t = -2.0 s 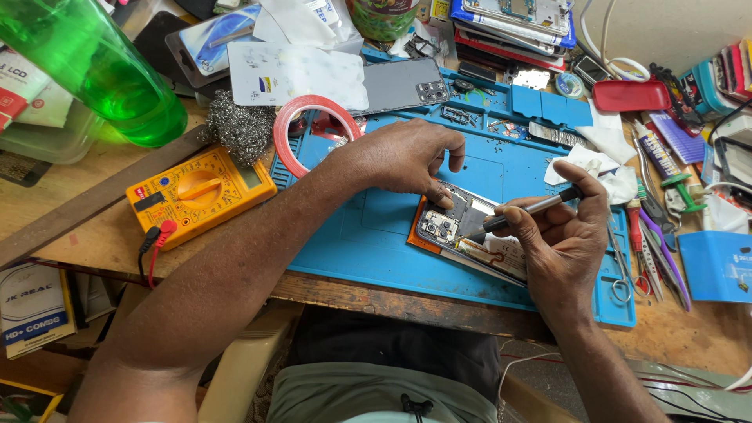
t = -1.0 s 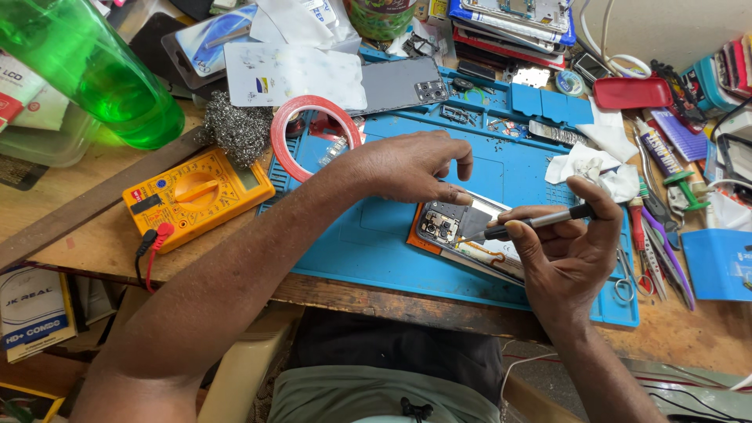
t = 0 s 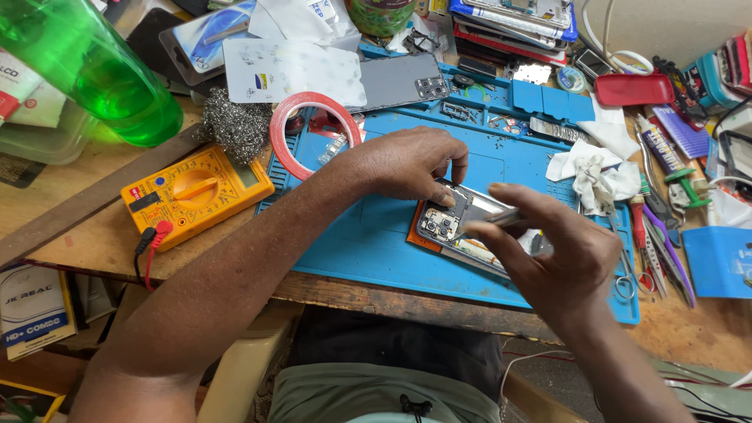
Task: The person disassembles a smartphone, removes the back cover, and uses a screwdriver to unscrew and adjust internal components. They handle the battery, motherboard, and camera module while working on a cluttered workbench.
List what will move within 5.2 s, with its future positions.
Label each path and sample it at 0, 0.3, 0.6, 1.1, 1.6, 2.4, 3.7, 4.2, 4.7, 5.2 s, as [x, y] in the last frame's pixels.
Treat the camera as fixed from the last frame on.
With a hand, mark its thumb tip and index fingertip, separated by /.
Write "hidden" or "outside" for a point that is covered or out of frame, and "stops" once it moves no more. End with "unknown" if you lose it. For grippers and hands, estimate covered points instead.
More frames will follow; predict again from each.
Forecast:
black and silver precision screwdriver: [503, 219] [510, 220] [490, 227] [509, 212] [502, 215] [590, 120] [507, 197] [501, 198] [502, 198] [449, 215]
left hand: [450, 210]/[454, 181] [449, 210]/[453, 184] [450, 209]/[455, 182] [453, 210]/[454, 182] [452, 209]/[454, 180] [481, 85]/[467, 85] [447, 185]/[444, 168] [447, 187]/[444, 171] [446, 188]/[445, 174] [450, 189]/[440, 176]
right hand: [476, 236]/[493, 189] [473, 228]/[501, 182] [483, 238]/[494, 194] [479, 235]/[486, 183] [475, 231]/[492, 179] [566, 124]/[614, 75] [499, 205]/[533, 153] [494, 206]/[523, 155] [494, 207]/[525, 157] [445, 232]/[443, 181]

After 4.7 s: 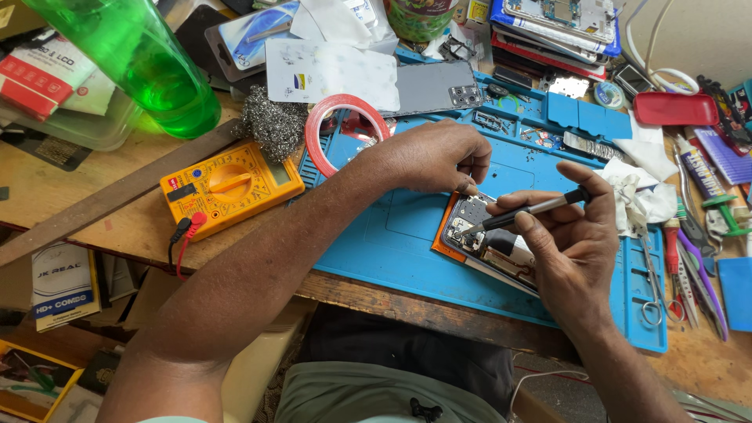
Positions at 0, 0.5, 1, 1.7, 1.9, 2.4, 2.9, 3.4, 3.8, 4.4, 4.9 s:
black and silver precision screwdriver: [530, 210] [477, 225] [489, 225] [507, 210] [505, 215] [485, 223] [611, 137] [609, 141] [615, 138] [549, 208] [543, 211]
left hand: [471, 196]/[470, 181] [475, 197]/[465, 183] [468, 197]/[469, 184] [474, 196]/[461, 178] [470, 194]/[467, 181] [469, 195]/[463, 183] [485, 162]/[477, 156] [484, 157]/[476, 150] [486, 157]/[475, 149] [464, 202]/[453, 179] [461, 222]/[461, 177]
right hand: [521, 219]/[558, 170] [470, 241]/[473, 190] [464, 246]/[465, 203] [465, 228]/[492, 169] [470, 240]/[487, 183] [479, 241]/[481, 193] [598, 137]/[657, 88] [596, 141]/[649, 94] [602, 139]/[656, 90] [542, 206]/[572, 160] [538, 211]/[567, 163]

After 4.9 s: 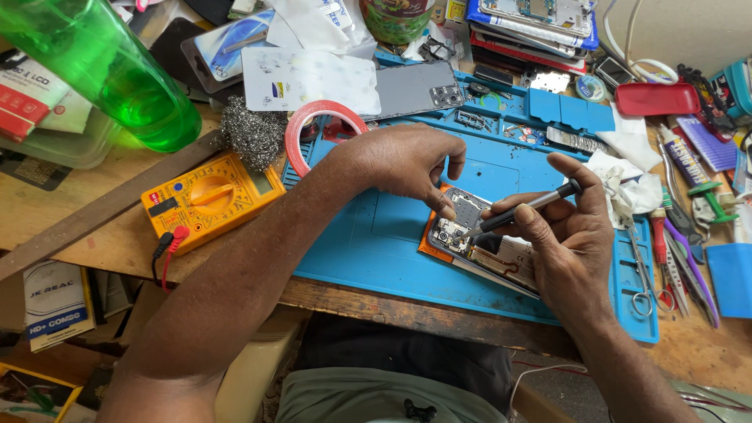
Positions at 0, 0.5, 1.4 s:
black and silver precision screwdriver: [528, 208] [530, 211] [530, 231]
left hand: [448, 222]/[447, 177] [448, 252]/[456, 180] [454, 209]/[449, 185]
right hand: [522, 208]/[550, 159] [521, 214]/[552, 162] [519, 236]/[559, 185]

